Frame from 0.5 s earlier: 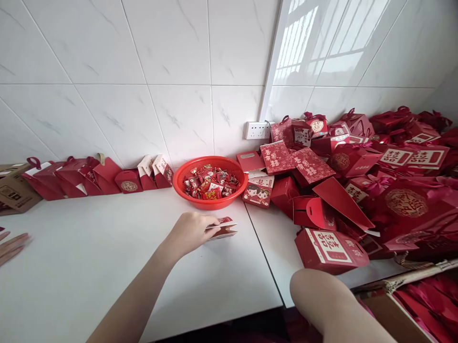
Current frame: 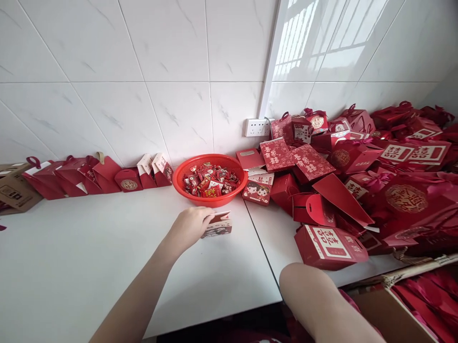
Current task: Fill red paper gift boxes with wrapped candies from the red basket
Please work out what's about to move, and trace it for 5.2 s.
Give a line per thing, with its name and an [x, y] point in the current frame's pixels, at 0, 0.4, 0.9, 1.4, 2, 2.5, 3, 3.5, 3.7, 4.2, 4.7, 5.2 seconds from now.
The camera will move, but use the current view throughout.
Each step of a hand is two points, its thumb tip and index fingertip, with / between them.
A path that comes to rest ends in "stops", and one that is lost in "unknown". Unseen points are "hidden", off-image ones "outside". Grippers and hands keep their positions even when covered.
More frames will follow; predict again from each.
red gift box with bride and groom print: [218, 225] [222, 206] [211, 224] [211, 224] [210, 225] [211, 224] [211, 223] [211, 224] [215, 224] [214, 225] [216, 223] [217, 221]
small red wrapped candy: hidden hidden hidden hidden hidden hidden hidden [223, 182] [225, 193] [211, 227] stops
left hand: [215, 213]/[220, 219] [215, 204]/[220, 202] [202, 213]/[217, 201] [199, 217]/[217, 214] [200, 219]/[218, 218] [200, 219]/[218, 219] [202, 218]/[219, 218] [203, 220]/[220, 218] [213, 231]/[226, 218] [214, 235]/[226, 218] [215, 234]/[229, 213] [216, 233]/[230, 213]

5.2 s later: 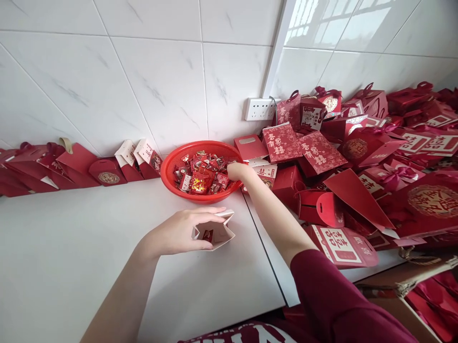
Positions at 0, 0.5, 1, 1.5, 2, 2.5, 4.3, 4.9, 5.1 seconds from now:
red gift box with bride and groom print: [215, 232] [213, 231] [217, 239] [216, 238] [217, 241] [211, 238] [207, 238] [213, 234] [214, 237]
flat red snack packet: hidden [223, 174] [250, 195] [252, 241] [211, 235] [210, 229] hidden hidden hidden
left hand: [213, 246]/[230, 221] [212, 245]/[229, 220] [216, 253]/[235, 223] [218, 252]/[233, 223] [214, 252]/[232, 235] [214, 246]/[219, 229] [200, 232]/[212, 212] [210, 226]/[229, 217] [207, 226]/[227, 220]
right hand: [228, 177]/[229, 179] [229, 176]/[221, 169] [254, 199]/[251, 188] [263, 234]/[252, 225] [235, 230]/[222, 224] [220, 223]/[215, 223] unknown

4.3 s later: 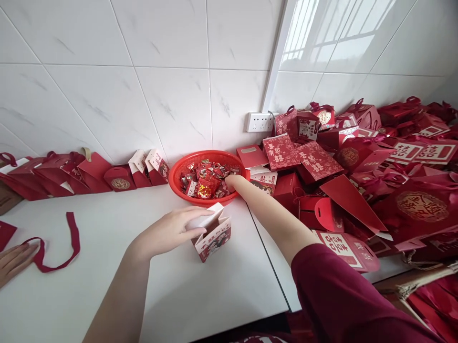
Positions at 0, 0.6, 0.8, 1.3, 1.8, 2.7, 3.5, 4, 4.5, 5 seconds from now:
red gift box with bride and groom print: [212, 234] [218, 230] [218, 233] [212, 244] [208, 249] [201, 249] [202, 223] [202, 235] [201, 241] [208, 244]
red candy with white label: hidden hidden hidden hidden hidden hidden hidden hidden [198, 185] [214, 230]
left hand: [206, 228]/[216, 212] [215, 223]/[232, 215] [212, 223]/[230, 219] [208, 222]/[223, 223] [209, 223]/[219, 227] [199, 224]/[211, 228] [196, 215]/[213, 212] [198, 214]/[208, 220] [201, 226]/[214, 227] [203, 231]/[210, 238]

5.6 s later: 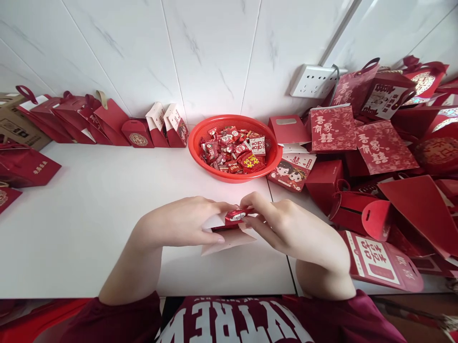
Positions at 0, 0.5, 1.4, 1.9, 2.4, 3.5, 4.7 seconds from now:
red gift box with bride and groom print: [226, 234] [222, 216] [219, 228] [226, 224] [245, 235] [174, 221] [142, 140]
left hand: [226, 237]/[240, 227] [219, 219]/[226, 194] [216, 201]/[209, 207] [217, 192]/[227, 188] [225, 190]/[225, 190] [175, 197]/[173, 194] [160, 163]/[132, 162]
right hand: [249, 219]/[246, 214] [244, 218]/[239, 210] [238, 207]/[237, 207] [242, 197]/[234, 188] [241, 187]/[237, 185] [229, 209]/[225, 211] [229, 209]/[223, 210]

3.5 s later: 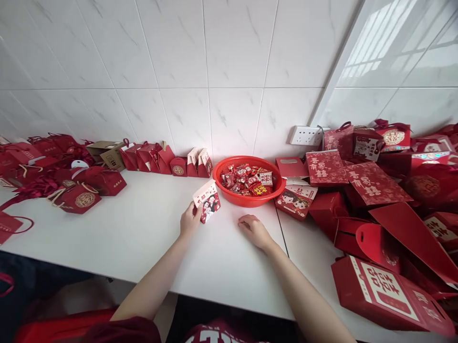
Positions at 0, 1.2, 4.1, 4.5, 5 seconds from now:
red gift box with bride and groom print: [208, 201] [187, 169] stops
red gift box with two cartoon faces: [296, 200] [296, 200] [239, 222] stops
left hand: [202, 206]/[201, 206] [193, 185]/[175, 183] [237, 243]/[238, 238] [236, 199]/[240, 203] [236, 202]/[236, 211]
right hand: [242, 224]/[238, 225] [242, 224]/[237, 224] [242, 239]/[240, 220] [245, 237]/[242, 218] [245, 236]/[243, 217]

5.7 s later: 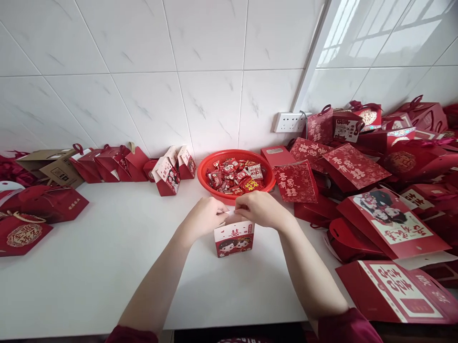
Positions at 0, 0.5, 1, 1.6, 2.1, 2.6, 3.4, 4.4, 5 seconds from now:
red gift box with two cartoon faces: [234, 237] [236, 206] [244, 216] [234, 241] [231, 242] [232, 241] [238, 234] [252, 241] [251, 246]
red candy packet with floral print: hidden hidden hidden hidden hidden [228, 172] [265, 219] [255, 215] [256, 223]
left hand: [225, 214]/[221, 225] [218, 201]/[221, 209] [216, 205]/[220, 211] [216, 220]/[218, 235] [215, 220]/[214, 234] [217, 218]/[212, 230] [217, 228]/[222, 234] [241, 227]/[241, 220] [250, 273]/[239, 257]
right hand: [239, 209]/[242, 214] [238, 202]/[244, 195] [260, 208]/[249, 204] [239, 183]/[233, 184] [216, 183]/[210, 172] [231, 177]/[226, 178] [271, 207]/[275, 205] [271, 210]/[266, 211] [269, 217]/[265, 219]

